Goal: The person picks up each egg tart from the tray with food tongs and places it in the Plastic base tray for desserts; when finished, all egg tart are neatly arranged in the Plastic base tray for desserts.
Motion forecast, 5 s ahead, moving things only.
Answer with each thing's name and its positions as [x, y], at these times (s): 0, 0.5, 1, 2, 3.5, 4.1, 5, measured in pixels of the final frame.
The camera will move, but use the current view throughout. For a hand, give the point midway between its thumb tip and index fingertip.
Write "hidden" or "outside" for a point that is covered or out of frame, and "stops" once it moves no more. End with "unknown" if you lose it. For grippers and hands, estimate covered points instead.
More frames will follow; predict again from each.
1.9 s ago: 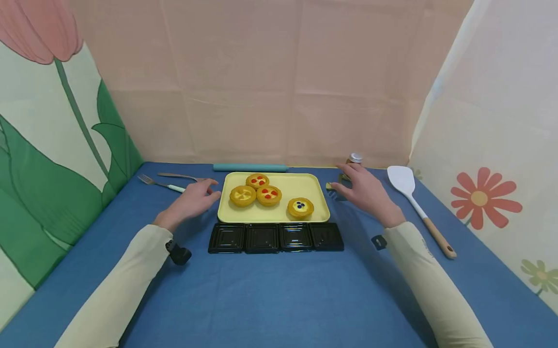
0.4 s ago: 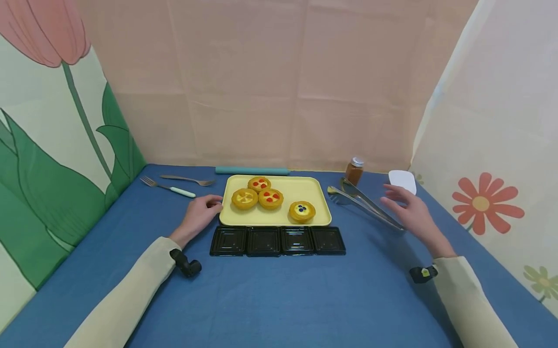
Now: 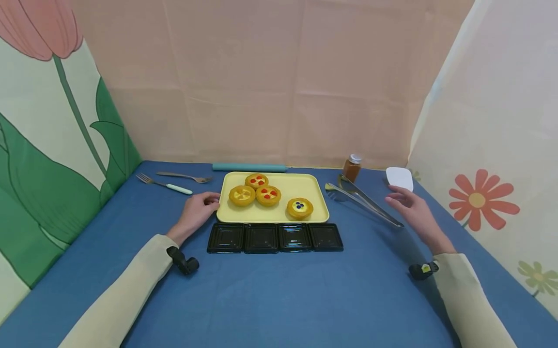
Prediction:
metal food tongs: [363, 201] [363, 201] [363, 201] [359, 195] [331, 204] stops
right hand: [384, 192] [380, 201] [368, 203] [360, 202] [340, 210] stops

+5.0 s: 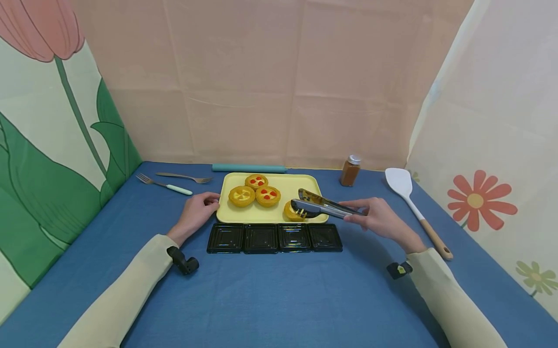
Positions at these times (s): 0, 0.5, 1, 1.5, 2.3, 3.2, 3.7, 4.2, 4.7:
metal food tongs: [330, 207] [331, 203] [337, 197] [352, 204] [364, 226] [365, 224] [346, 201] [316, 192] [301, 191]
egg tart with blueberries: [296, 210] [296, 208] [300, 201] [312, 205] [322, 228] stops
right hand: [337, 213] [338, 211] [344, 205] [360, 212] [372, 233] [374, 231] [356, 210] [325, 199] [308, 196]

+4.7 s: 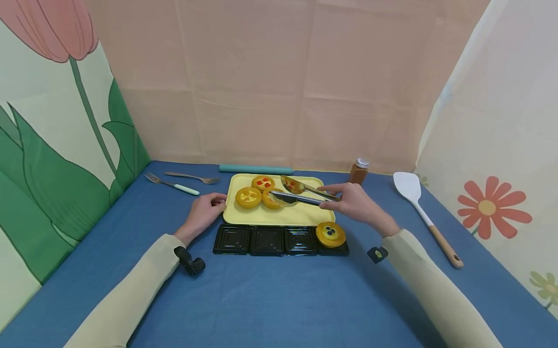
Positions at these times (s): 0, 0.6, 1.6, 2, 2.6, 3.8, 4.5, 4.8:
metal food tongs: [308, 193] [303, 194] [305, 191] [311, 190] [327, 209] [338, 222] [315, 189] [305, 185]
egg tart with red fruit: [274, 198] [274, 199] [276, 195] [278, 194] [290, 208] [299, 231] stops
right hand: [315, 199] [309, 199] [313, 196] [320, 197] [338, 215] [348, 228] [323, 198] [313, 190]

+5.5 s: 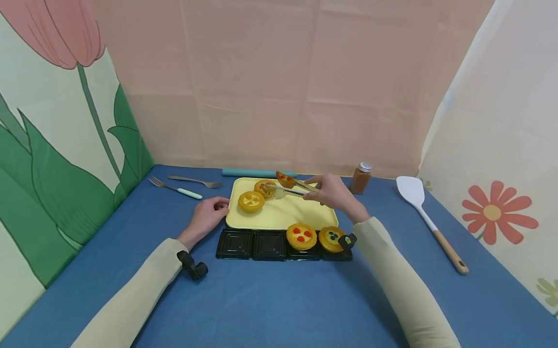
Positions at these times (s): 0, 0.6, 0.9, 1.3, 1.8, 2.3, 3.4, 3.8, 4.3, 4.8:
metal food tongs: [296, 187] [291, 188] [290, 188] [290, 188] [292, 184] [296, 185] [308, 201] [308, 212] [306, 228] [306, 235]
egg tart with red fruit: [265, 189] [266, 189] [265, 188] [266, 188] [266, 185] [268, 185] [273, 199] [270, 209] [266, 227] [266, 235]
right hand: [300, 190] [295, 190] [294, 191] [294, 191] [297, 188] [302, 190] [315, 209] [316, 220] [314, 234] [315, 239]

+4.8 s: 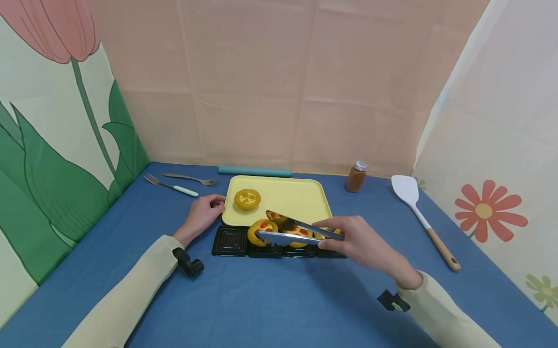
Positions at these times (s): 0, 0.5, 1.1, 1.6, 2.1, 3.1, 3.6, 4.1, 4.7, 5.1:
metal food tongs: [303, 232] [304, 230] [299, 201] [286, 193] [278, 187] [273, 194] stops
right hand: [311, 237] [314, 235] [310, 208] [295, 198] [286, 192] [281, 198] stops

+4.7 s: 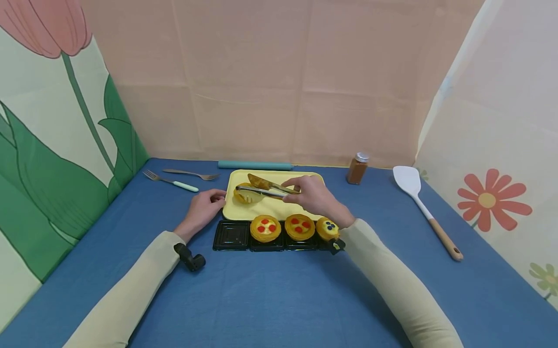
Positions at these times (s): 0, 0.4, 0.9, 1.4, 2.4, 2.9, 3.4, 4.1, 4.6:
metal food tongs: [271, 189] [272, 186] [274, 189] [273, 193] [273, 188] [270, 197] [268, 216] [265, 222] [269, 211]
egg tart with yellow fruit: [246, 193] [247, 194] [249, 195] [248, 195] [247, 191] [238, 202] [232, 223] [231, 230] [232, 229]
right hand: [278, 194] [280, 192] [281, 194] [281, 197] [283, 193] [281, 202] [279, 217] [276, 223] [282, 214]

